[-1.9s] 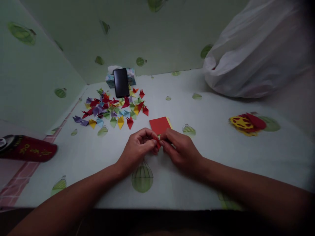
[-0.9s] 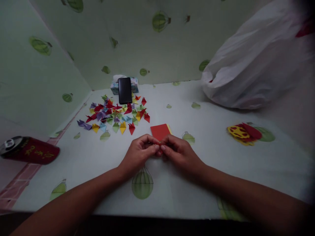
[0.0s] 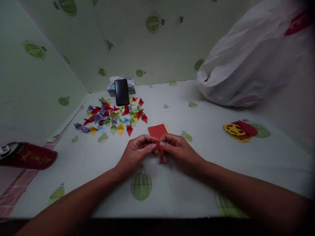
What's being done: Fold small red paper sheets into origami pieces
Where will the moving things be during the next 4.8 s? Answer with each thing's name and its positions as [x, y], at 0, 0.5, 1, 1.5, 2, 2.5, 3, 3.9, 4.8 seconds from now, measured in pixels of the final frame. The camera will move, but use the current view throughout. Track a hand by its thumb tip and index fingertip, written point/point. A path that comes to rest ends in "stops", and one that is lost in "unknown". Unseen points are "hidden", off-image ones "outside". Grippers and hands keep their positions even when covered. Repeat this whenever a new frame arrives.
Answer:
left hand: [158, 145]/[157, 143] [159, 147]/[157, 147] [158, 145]/[156, 149] [158, 147]/[155, 147] [156, 148]/[152, 143] [157, 145]/[155, 146] [157, 144]/[157, 146] [158, 145]/[155, 150] [162, 153]/[160, 158]
right hand: [157, 143]/[161, 149] [157, 144]/[162, 150] [160, 146]/[162, 153] [160, 147]/[162, 154] [158, 148]/[162, 153] [160, 148]/[164, 156] [161, 146]/[163, 151] [157, 145]/[164, 153] [158, 145]/[166, 155]

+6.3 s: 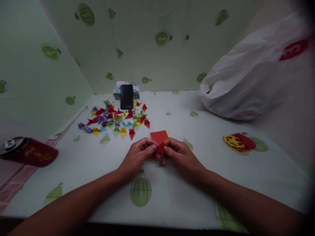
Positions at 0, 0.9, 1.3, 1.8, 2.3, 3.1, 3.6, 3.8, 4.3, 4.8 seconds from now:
right hand: [161, 146]/[163, 153] [160, 149]/[163, 152] [161, 149]/[162, 152] [160, 149]/[162, 152] [160, 149]/[163, 153] [162, 150]/[161, 155] [162, 149]/[162, 156] [162, 149]/[162, 155] [163, 149]/[164, 154] [161, 154]/[162, 158]

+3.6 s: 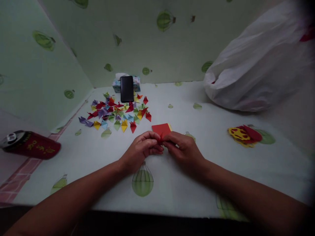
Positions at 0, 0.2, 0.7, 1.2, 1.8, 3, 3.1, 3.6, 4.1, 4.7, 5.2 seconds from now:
small folded red origami paper: [161, 138] [161, 139] [161, 137] [160, 141] [161, 143] [163, 146] stops
left hand: [158, 141]/[158, 139] [159, 141]/[158, 139] [158, 139]/[158, 136] [160, 143]/[159, 146] [163, 144]/[159, 140] [162, 147]/[162, 147] [162, 147]/[162, 147] [160, 146]/[161, 147] [163, 144]/[159, 142] [162, 147]/[159, 148] [161, 145]/[158, 146]

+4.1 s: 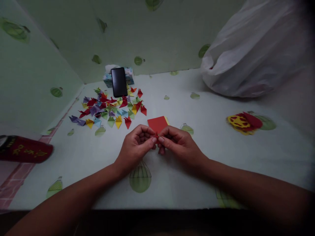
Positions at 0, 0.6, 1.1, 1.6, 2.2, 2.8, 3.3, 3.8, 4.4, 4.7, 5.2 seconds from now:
small folded red origami paper: [157, 138] [157, 139] [158, 140] [157, 139] [157, 139] [158, 131] [157, 132] stops
left hand: [159, 139]/[154, 136] [158, 142]/[155, 143] [157, 140]/[154, 141] [157, 139]/[156, 140] [157, 138]/[153, 140] [156, 136]/[150, 134] [153, 133]/[154, 135] [154, 132]/[155, 136] [155, 133]/[155, 138] [155, 133]/[156, 137] [153, 134]/[154, 135]

